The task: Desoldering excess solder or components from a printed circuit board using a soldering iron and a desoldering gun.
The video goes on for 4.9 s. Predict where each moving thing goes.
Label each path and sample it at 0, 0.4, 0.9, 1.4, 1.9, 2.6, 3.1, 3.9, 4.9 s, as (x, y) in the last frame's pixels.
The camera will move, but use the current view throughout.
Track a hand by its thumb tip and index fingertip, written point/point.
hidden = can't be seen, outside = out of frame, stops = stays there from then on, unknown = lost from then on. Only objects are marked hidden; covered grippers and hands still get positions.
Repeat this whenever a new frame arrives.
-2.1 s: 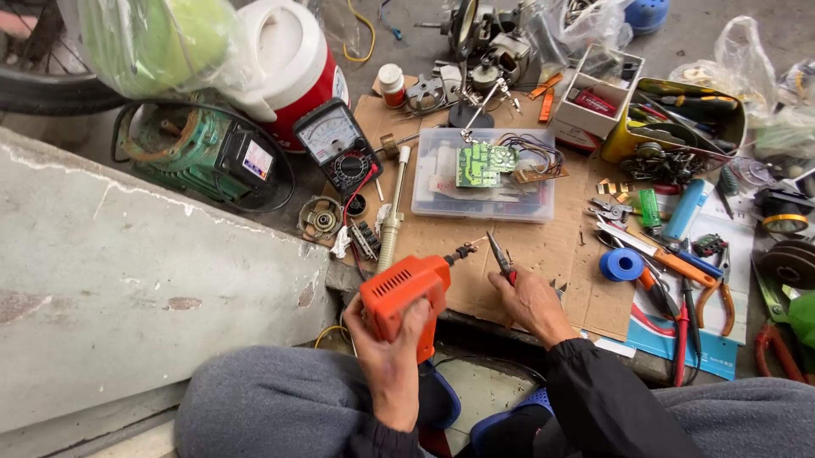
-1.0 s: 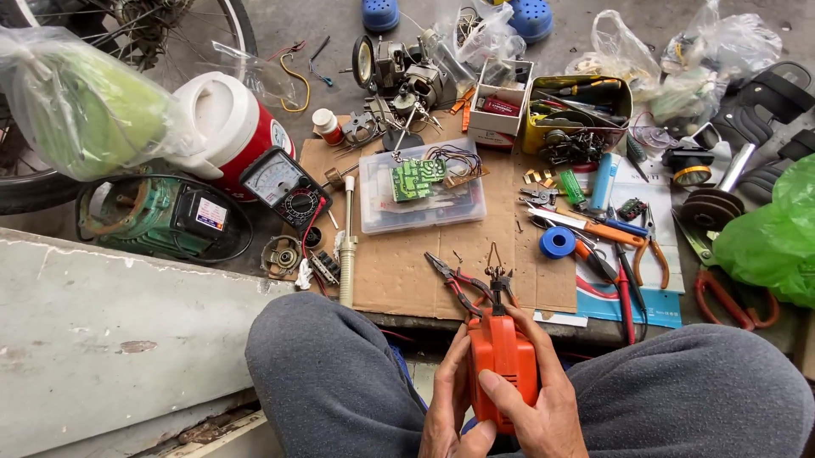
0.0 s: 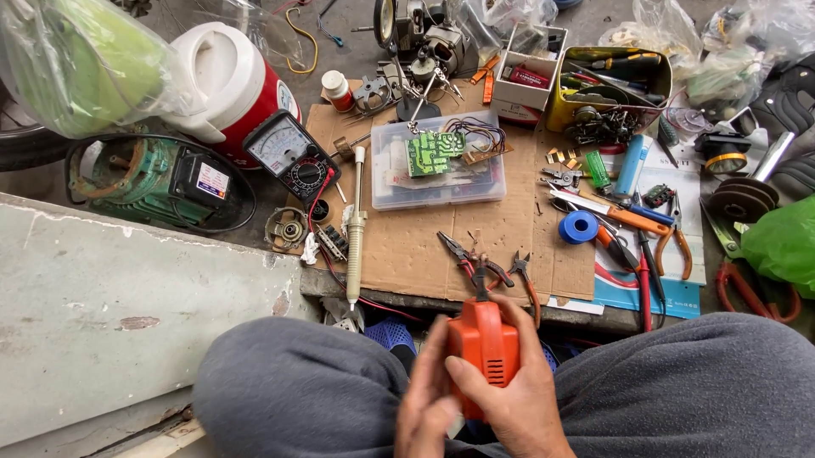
orange soldering gun: (483, 352) (428, 339) (418, 296) (440, 284) (447, 300) (455, 316) (452, 316) stops
orange-handled long-nose pliers: (674, 235) (674, 235) (674, 235) (672, 248) (737, 232) (534, 279) (531, 269) (565, 282) (564, 282)
left hand: (452, 411)/(446, 325) (439, 368)/(421, 318) (402, 275)/(427, 260) (414, 260)/(446, 253) (427, 266)/(451, 261) (423, 275)/(454, 265) (422, 280)/(465, 269) (427, 279)/(448, 282) (427, 280)/(446, 285)
right hand: (455, 370)/(495, 298) (403, 372)/(433, 295) (587, 239)/(590, 227) (672, 244)/(691, 260) (773, 207)/(748, 204) (529, 287)/(533, 339) (525, 279)/(537, 326) (549, 302)/(583, 339) (554, 292)/(588, 341)

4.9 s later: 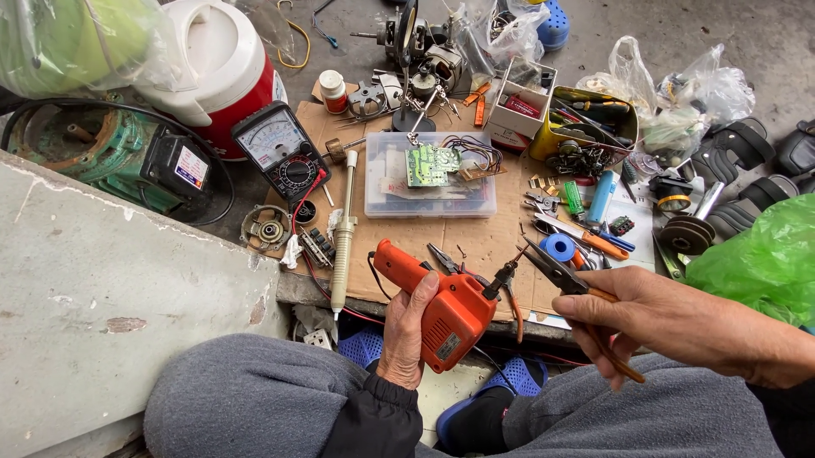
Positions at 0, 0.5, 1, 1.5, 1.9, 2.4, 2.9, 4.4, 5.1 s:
orange soldering gun: (448, 314) (449, 314) (449, 318) (448, 317) (443, 311) (443, 313) (438, 310) (771, 240) (686, 189)
orange-handled long-nose pliers: (576, 288) (574, 289) (576, 299) (570, 294) (584, 324) (547, 289) (543, 287) (565, 297) (565, 297)
left hand: (428, 282)/(443, 289) (429, 283)/(442, 290) (432, 286)/(443, 294) (429, 280)/(448, 291) (418, 273)/(446, 280) (412, 274)/(436, 263) (408, 276)/(438, 273) (539, 332)/(552, 317) (225, 292)/(257, 296)
right hand: (563, 297)/(593, 345) (558, 300)/(591, 344) (562, 308)/(589, 353) (564, 297)/(542, 339) (583, 334)/(553, 356) (550, 297)/(552, 320) (550, 296)/(551, 304) (708, 251)/(707, 245) (644, 206)/(652, 181)

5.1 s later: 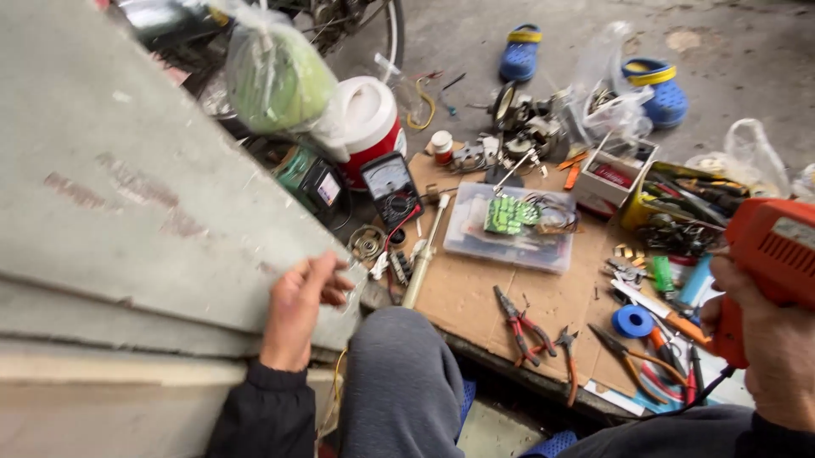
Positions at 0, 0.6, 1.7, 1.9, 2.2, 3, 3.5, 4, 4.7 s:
orange soldering gun: (770, 261) outside (810, 288) (807, 287) (807, 288) outside outside outside (697, 223)
red lighter: (613, 174) (613, 174) (630, 174) (633, 147) (580, 147) (676, 226) (642, 271) stops
small white cardboard parts box: (614, 173) (614, 173) (614, 173) (614, 173) (614, 173) (614, 173) (625, 172) (615, 183) (613, 211)
left hand: (328, 259)/(347, 269) (543, 212)/(542, 214) (605, 177)/(613, 164) (612, 152)/(611, 148) (576, 163)/(567, 159) (652, 224)/(654, 221) (611, 160)/(604, 164) (589, 197)/(577, 212) (585, 227)/(568, 235)
right hand: (719, 269)/(733, 247) (733, 279)/(746, 271) (730, 281)/(738, 280) (730, 281)/(732, 280) (731, 282)/(745, 278) (797, 272)/(803, 280) (785, 287)/(797, 291) (742, 289)/(749, 297) (654, 239)/(665, 267)

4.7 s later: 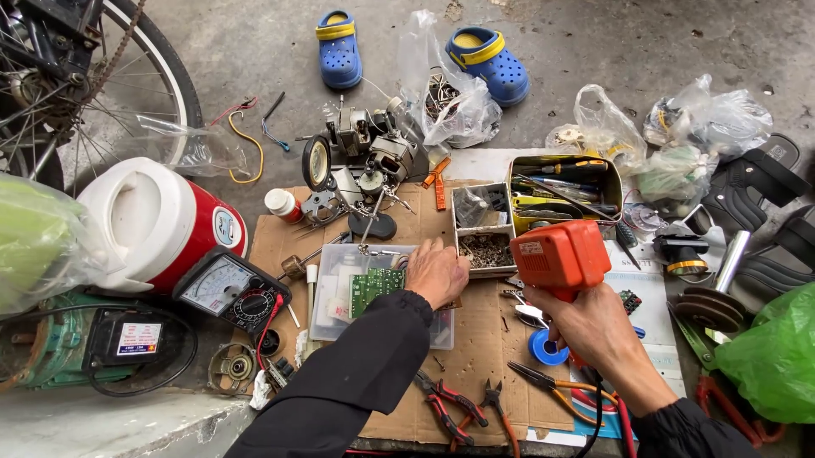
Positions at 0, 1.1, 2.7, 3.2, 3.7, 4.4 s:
orange soldering gun: (560, 258) (545, 270) hidden (699, 294) (714, 283) (673, 320)
blue solder wire spool: (548, 347) (548, 347) (548, 347) (548, 347) (538, 347) (485, 409)
left hand: (461, 261)/(450, 266) (344, 422)/(354, 427) (362, 443)/(363, 421) (331, 438)/(352, 422) (544, 368)/(538, 329) (471, 456)/(474, 361)
right hand: (522, 291)/(544, 318) (521, 303)/(533, 302) unknown

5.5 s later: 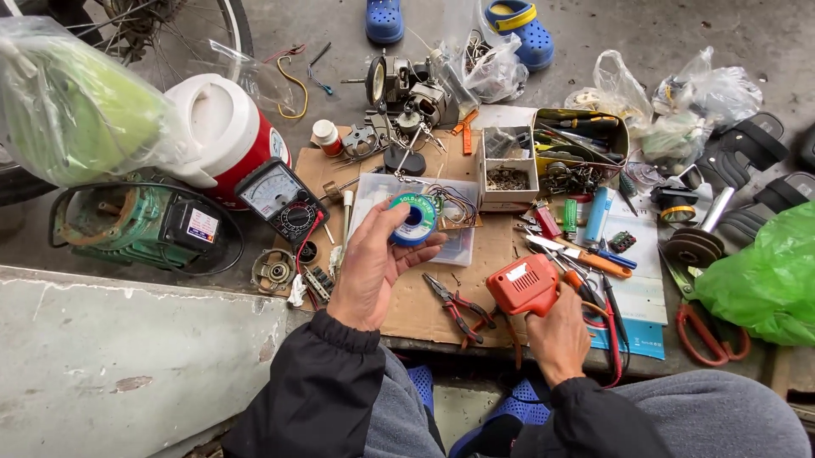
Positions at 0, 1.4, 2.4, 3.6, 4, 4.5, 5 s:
blue solder wire spool: (410, 219) (492, 333) (483, 338) (478, 330) (482, 335) (490, 337) (490, 335)
left hand: (406, 205)/(410, 198) (507, 371)/(499, 293) (485, 353)/(485, 300) (484, 349)/(477, 299) (487, 360)/(486, 302) (494, 368)/(492, 304) (493, 364)/(489, 301)
right hand: (537, 319)/(557, 285) (537, 330)/(531, 315) (532, 340)/(526, 327) (548, 343)/(531, 325) (527, 321)/(519, 313) (531, 318)/(522, 309) (525, 322)/(514, 312)

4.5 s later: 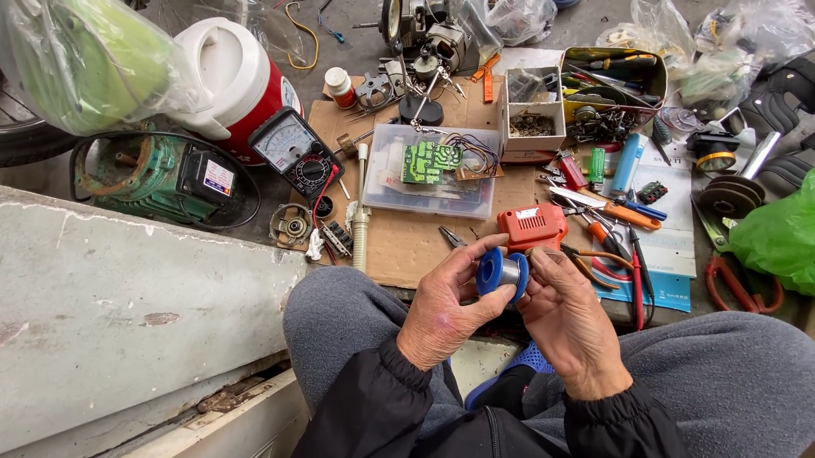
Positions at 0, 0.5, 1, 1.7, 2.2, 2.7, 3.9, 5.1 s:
blue solder wire spool: (503, 275) (502, 273) (494, 268) (497, 267) (490, 261) (486, 262) (484, 248) (513, 291)
left hand: (507, 300)/(505, 241) (506, 298)/(501, 238) (506, 291)/(493, 240) (494, 291)/(502, 253) (509, 287)/(483, 242) (510, 286)/(483, 234) (472, 258)/(491, 238) (553, 333)/(526, 268)
right hand: (544, 256)/(535, 249) (538, 261)/(527, 252) (540, 277)/(545, 262) (514, 274)/(515, 264) (519, 286)/(520, 274) (501, 289)/(506, 262) (593, 245)/(584, 237) (612, 149)/(601, 133)

